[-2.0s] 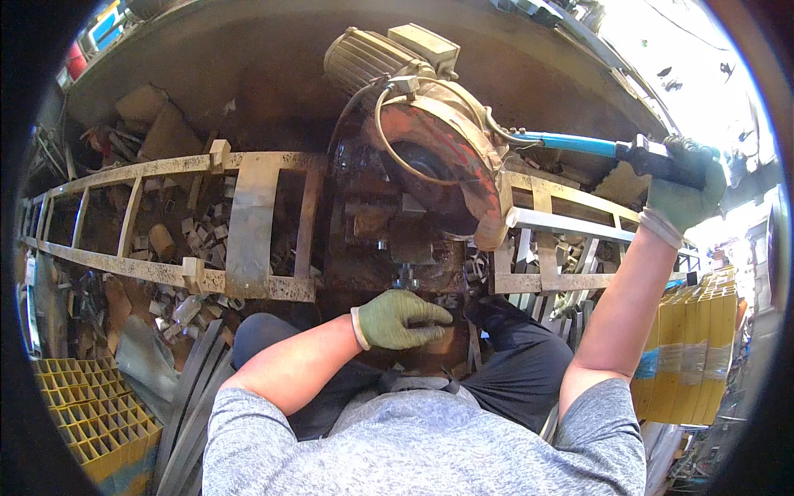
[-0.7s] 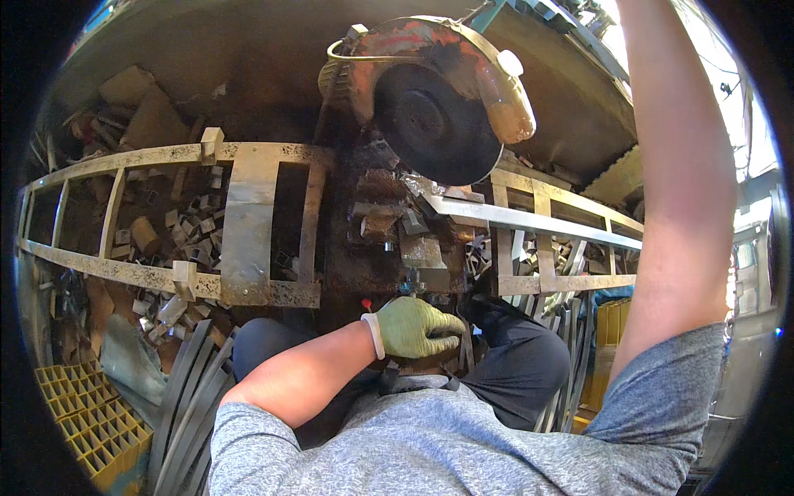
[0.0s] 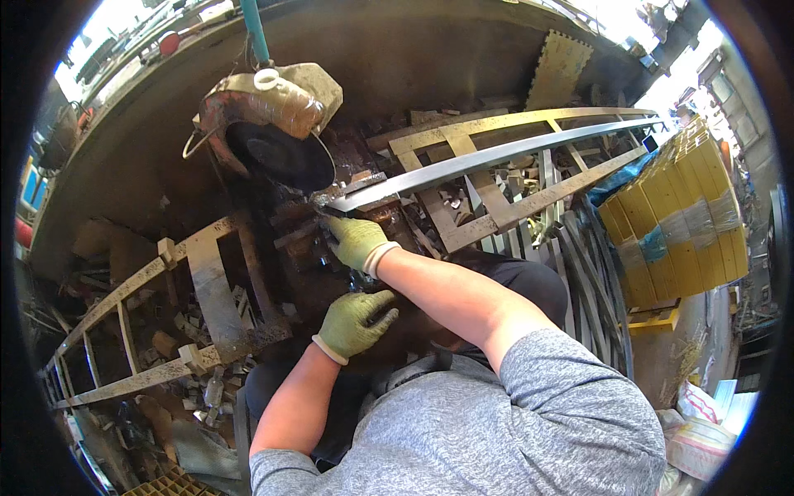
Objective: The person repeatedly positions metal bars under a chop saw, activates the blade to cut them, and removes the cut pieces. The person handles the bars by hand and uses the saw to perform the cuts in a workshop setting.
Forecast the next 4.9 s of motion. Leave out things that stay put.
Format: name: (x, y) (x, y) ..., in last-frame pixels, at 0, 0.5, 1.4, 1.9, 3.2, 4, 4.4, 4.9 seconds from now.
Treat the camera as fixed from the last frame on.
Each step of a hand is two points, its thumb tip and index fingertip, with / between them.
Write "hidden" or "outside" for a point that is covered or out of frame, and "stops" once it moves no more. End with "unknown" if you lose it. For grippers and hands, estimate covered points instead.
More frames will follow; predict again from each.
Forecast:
long silver square metal tube: (509, 150) (509, 150) (509, 150) (509, 150) (529, 154) (452, 166) (397, 185) (332, 213)
left hand: (394, 314)/(394, 298) (383, 309)/(356, 296) (351, 314)/(344, 308) (370, 287)/(382, 294) (420, 191)/(405, 193) (249, 263)/(248, 233) (164, 308)/(167, 281) (230, 272)/(228, 250)
right hand: (326, 243)/(324, 224) (432, 159)/(436, 143) (337, 318)/(334, 318) (373, 308)/(385, 305) (490, 163)/(472, 160) (425, 200)/(424, 179) (461, 176)/(460, 147) (428, 187)/(418, 159)

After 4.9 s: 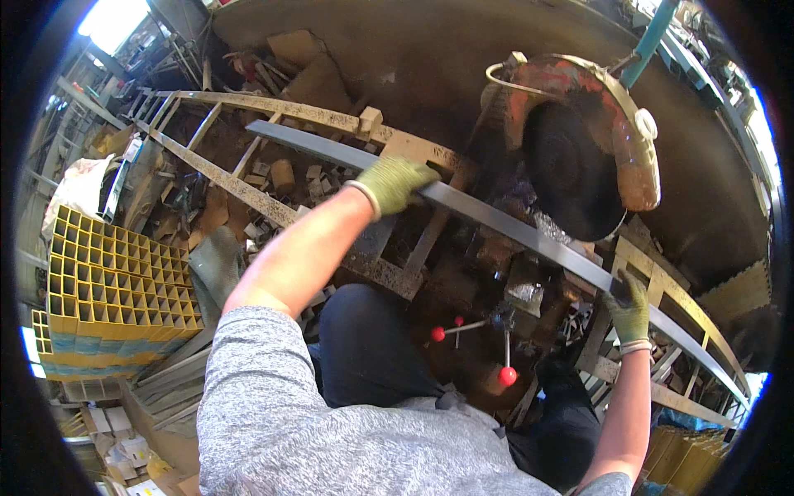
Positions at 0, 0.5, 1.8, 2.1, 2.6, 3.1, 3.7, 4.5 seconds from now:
long silver square metal tube: (527, 236) (505, 226) (477, 212) (523, 236) (535, 240) (527, 235) (523, 233) (515, 231)
vise crank with red knobs: (490, 335) (490, 335) (490, 335) (490, 335) (490, 331) (475, 329) (477, 320) (476, 331)
left hand: (411, 195)/(427, 177) (446, 219)/(459, 188) (382, 186)/(393, 169) (456, 215)/(472, 193) (454, 217)/(470, 191) (456, 214)/(474, 188) (463, 328)/(452, 330) (472, 204)/(468, 189)
right hand: (608, 299)/(624, 272) (617, 305)/(626, 284) (608, 292)/(611, 273) (595, 292)/(613, 275) (505, 362)/(516, 346) (429, 336)/(426, 334) (448, 359)/(488, 330) unknown

